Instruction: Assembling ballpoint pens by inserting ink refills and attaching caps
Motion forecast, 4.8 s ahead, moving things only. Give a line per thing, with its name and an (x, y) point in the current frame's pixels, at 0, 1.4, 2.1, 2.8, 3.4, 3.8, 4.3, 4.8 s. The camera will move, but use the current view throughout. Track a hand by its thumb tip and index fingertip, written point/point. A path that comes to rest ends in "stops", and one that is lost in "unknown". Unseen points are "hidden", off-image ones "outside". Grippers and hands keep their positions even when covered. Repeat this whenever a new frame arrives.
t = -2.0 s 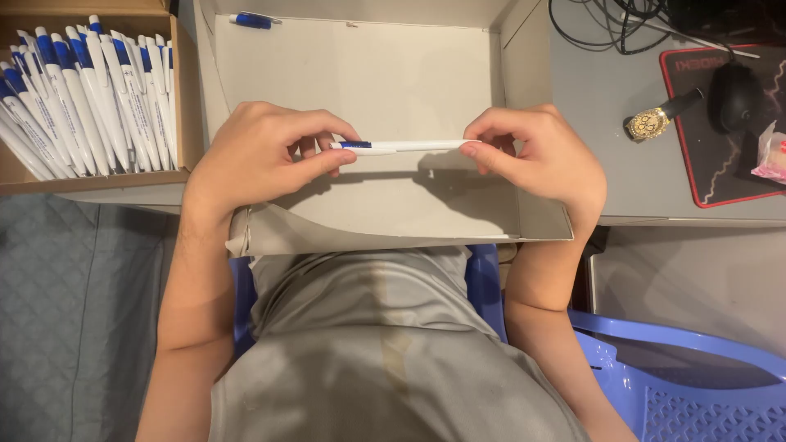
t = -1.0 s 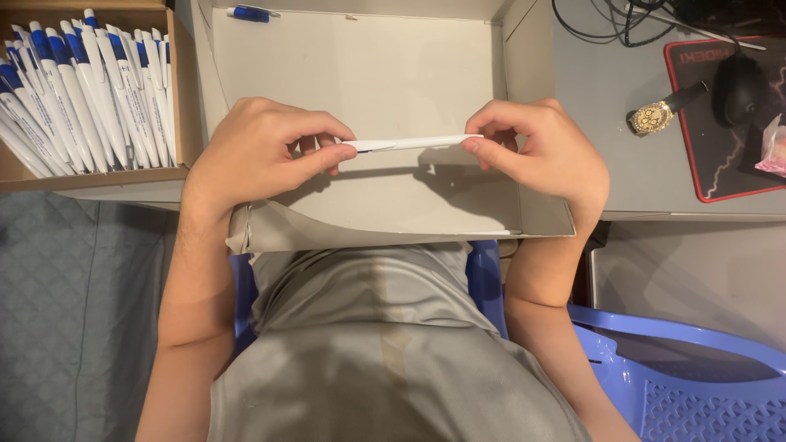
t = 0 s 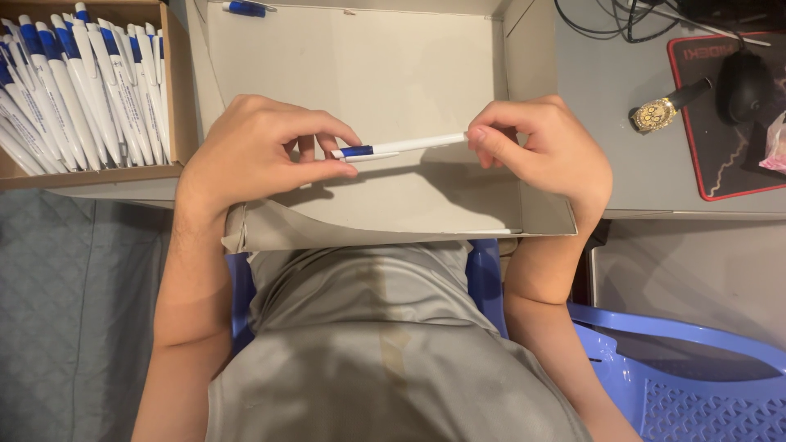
left hand: (351, 166)/(355, 145) (350, 163)/(359, 134) (341, 148)/(352, 143) (351, 176)/(362, 142) (344, 151)/(355, 143) (341, 150)/(356, 152) (353, 166)/(366, 138) (342, 158)/(359, 149)
right hand: (474, 126)/(471, 150) (474, 133)/(470, 147) (475, 140)/(467, 138) (476, 141)/(470, 145) (476, 139)/(469, 145) (475, 146)/(471, 134) (475, 143)/(471, 139) (468, 132)/(471, 157)

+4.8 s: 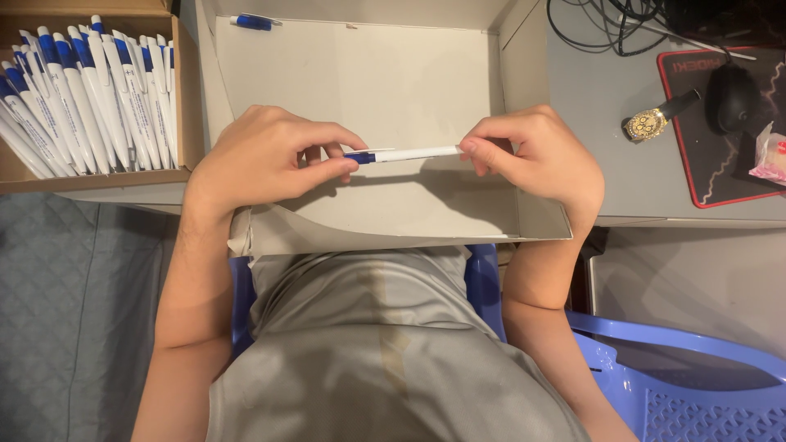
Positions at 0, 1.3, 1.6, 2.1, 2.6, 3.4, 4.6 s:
white pen barrel: (424, 152) (423, 150) (423, 153) (424, 149) (430, 128) (458, 102) (435, 133)
blue pen cap with white clip: (359, 157) (355, 155) (358, 156) (357, 154) (353, 131) (335, 114) (340, 112)
left hand: (344, 163)/(360, 155) (354, 178)/(365, 148) (346, 165)/(358, 160) (344, 160)/(359, 163) (342, 147)/(351, 141) (319, 122)/(338, 124) (382, 148)/(332, 136)
right hand: (466, 139)/(469, 163) (466, 149)/(463, 153) (466, 144)/(466, 163) (466, 151)/(463, 147) (477, 130)/(468, 138) (506, 92)/(506, 121) (483, 113)/(491, 143)

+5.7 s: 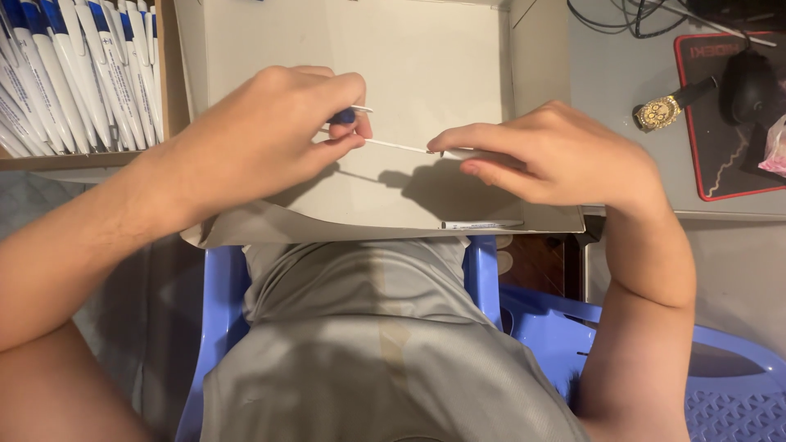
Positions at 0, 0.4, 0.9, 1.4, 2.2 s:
white pen barrel: (473, 153) (481, 126) (459, 91) (461, 185) (479, 210)
blue pen cap with white clip: (344, 115) (319, 84) (345, 78) (330, 92) (321, 105)
thin white ink refill: (387, 144) (360, 113) (364, 98) (349, 122) (336, 136)
left hand: (357, 133)/(330, 135) (331, 108)/(325, 109) (340, 101)/(329, 100) (314, 101)/(297, 115) (308, 113)/(290, 126)
right hand: (473, 163)/(439, 146) (483, 135)/(453, 121) (472, 92)/(459, 81) (470, 186)/(462, 182) (461, 177)/(471, 173)

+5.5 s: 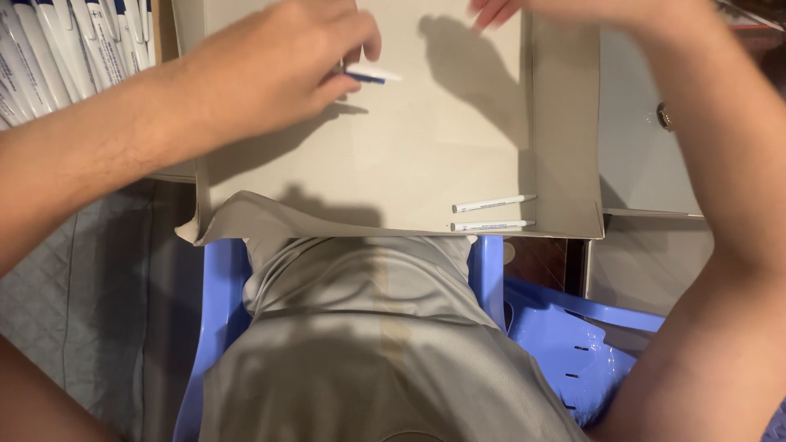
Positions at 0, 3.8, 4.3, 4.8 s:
blue pen cap with white clip: (366, 75) outside stops
right hand: (508, 13)/(463, 25) outside/(411, 5) (463, 33)/(447, 32) (467, 148)/(448, 136)

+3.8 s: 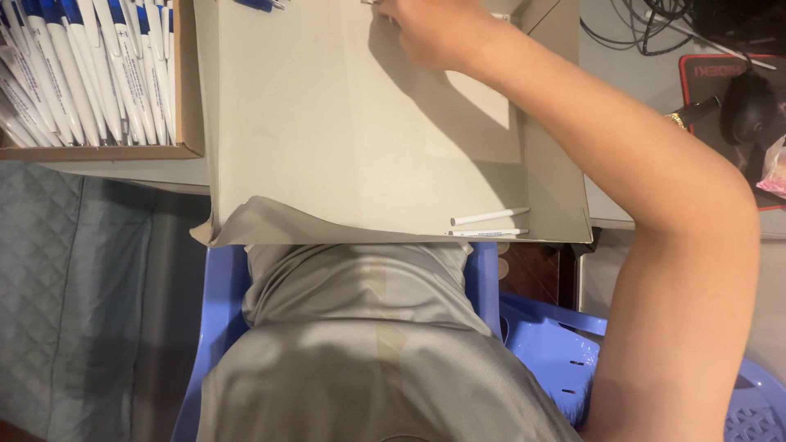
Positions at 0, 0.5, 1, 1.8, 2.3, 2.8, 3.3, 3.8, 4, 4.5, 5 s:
white and blue ballpoint pen: hidden hidden hidden (101, 57) outside (356, 116) (400, 141) (406, 138) (412, 137) (413, 135) (416, 131)
right hand: (426, 22)/(408, 36) (456, 61)/(441, 60) (461, 164)/(442, 153) (466, 159)/(446, 150) (468, 159)/(449, 154) (465, 165)/(443, 143) (462, 168)/(458, 159) (472, 146)/(469, 159) (477, 140)/(476, 164) (468, 146)/(474, 153) (483, 128)/(485, 167)

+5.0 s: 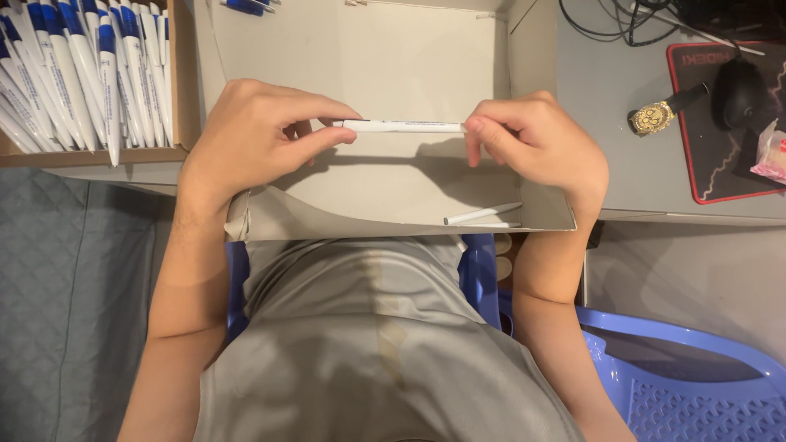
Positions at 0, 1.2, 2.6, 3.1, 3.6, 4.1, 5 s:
white and blue ballpoint pen: (405, 126) (409, 138) (405, 146) (406, 141) (406, 143) (408, 141) (408, 137)
left hand: (351, 129)/(351, 130) (354, 152)/(356, 135) (347, 140)/(340, 164) (342, 132)/(337, 162) (334, 128)/(339, 166) (352, 148)/(353, 134) (344, 132)/(351, 134)
right hand: (471, 121)/(475, 160) (478, 115)/(490, 166) (473, 138)/(504, 178) (475, 138)/(500, 178) (469, 143)/(491, 176) (473, 138)/(485, 173) (466, 150)/(470, 154)

